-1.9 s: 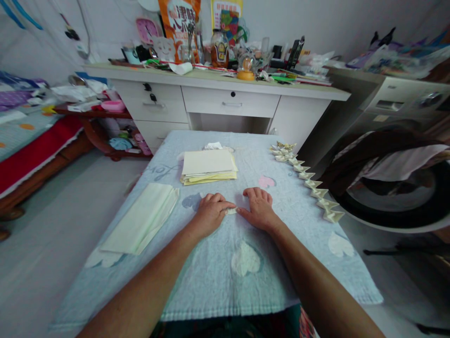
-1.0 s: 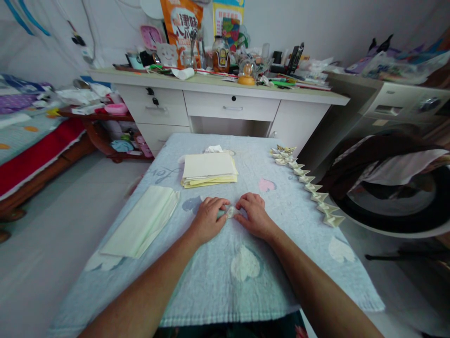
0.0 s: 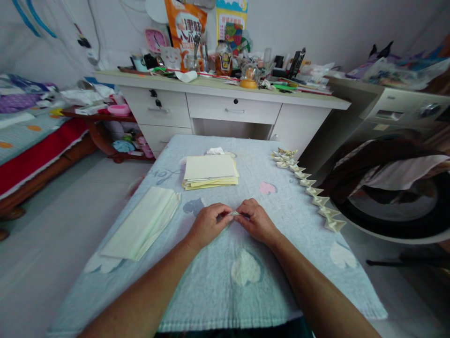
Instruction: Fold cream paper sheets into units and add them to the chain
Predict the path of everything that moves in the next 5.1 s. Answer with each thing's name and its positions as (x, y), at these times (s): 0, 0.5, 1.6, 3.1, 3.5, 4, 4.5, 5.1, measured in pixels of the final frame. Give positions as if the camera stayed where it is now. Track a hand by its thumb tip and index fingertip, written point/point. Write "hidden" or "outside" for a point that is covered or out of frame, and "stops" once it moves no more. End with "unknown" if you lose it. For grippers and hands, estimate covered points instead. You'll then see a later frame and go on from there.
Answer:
left hand: (232, 217)/(233, 217) (231, 213)/(230, 213) (231, 216)/(232, 208) (233, 214)/(233, 206) (231, 212)/(229, 203) (234, 218)/(230, 205) (235, 215)/(234, 215) (238, 219)/(237, 221)
right hand: (234, 216)/(236, 220) (234, 218)/(232, 210) (235, 214)/(233, 206) (241, 217)/(234, 212) (240, 218)/(231, 215) (233, 214)/(236, 217) stops

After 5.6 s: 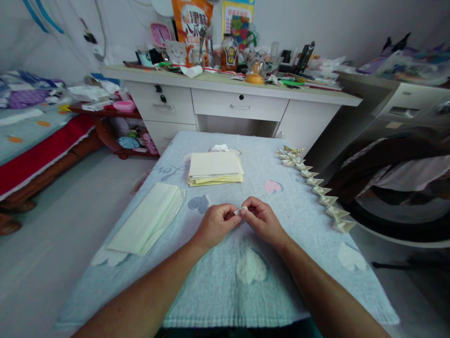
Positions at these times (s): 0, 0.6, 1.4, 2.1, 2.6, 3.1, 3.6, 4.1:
left hand: (243, 215)/(239, 223) (241, 214)/(236, 210) (236, 213)/(240, 210) (236, 219)/(239, 217) (236, 220)/(239, 221) (234, 220)/(239, 220) (237, 217)/(239, 220) (238, 217)/(240, 219)
right hand: (241, 211)/(243, 215) (239, 212)/(242, 216) (245, 216)/(245, 214) (244, 219)/(241, 218) (244, 219)/(240, 221) (241, 221)/(240, 222) (241, 218)/(240, 222) (245, 220)/(244, 220)

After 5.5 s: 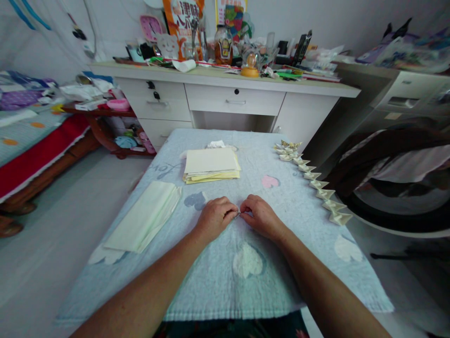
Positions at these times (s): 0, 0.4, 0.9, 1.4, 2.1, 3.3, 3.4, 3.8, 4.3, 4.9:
left hand: (237, 213)/(238, 215) (237, 213)/(238, 215) (236, 213)/(238, 214) (236, 212)/(237, 215) (235, 211)/(235, 216) (228, 210)/(230, 214) stops

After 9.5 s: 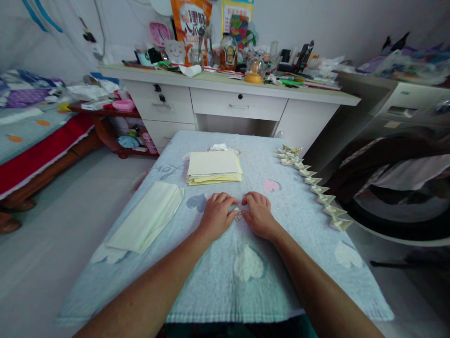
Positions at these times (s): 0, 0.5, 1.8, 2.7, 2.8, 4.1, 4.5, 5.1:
small folded cream paper: (238, 214) (237, 212) (238, 209) (240, 205) (240, 206) (238, 218) stops
left hand: (237, 211)/(238, 205) (236, 213)/(239, 210) (238, 211)/(237, 209) (238, 207)/(232, 206) (237, 208)/(234, 207) (236, 219)/(237, 219) stops
right hand: (244, 212)/(242, 205) (241, 215)/(241, 210) (241, 209)/(242, 214) (239, 210)/(240, 210) (241, 210)/(242, 211) (243, 219)/(240, 218) (242, 219)/(240, 220) (240, 219)/(237, 221)

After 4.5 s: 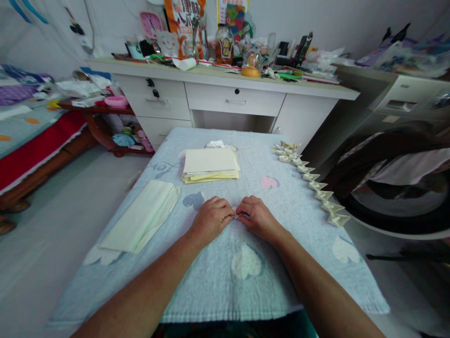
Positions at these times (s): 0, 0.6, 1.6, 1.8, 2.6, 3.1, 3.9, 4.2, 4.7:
right hand: (239, 217)/(237, 218) (237, 217)/(234, 219) (238, 212)/(239, 215) (238, 211)/(238, 214) (239, 209)/(240, 213) (239, 209)/(242, 212) (239, 208)/(242, 211) (245, 203)/(242, 207) (238, 208)/(238, 208)

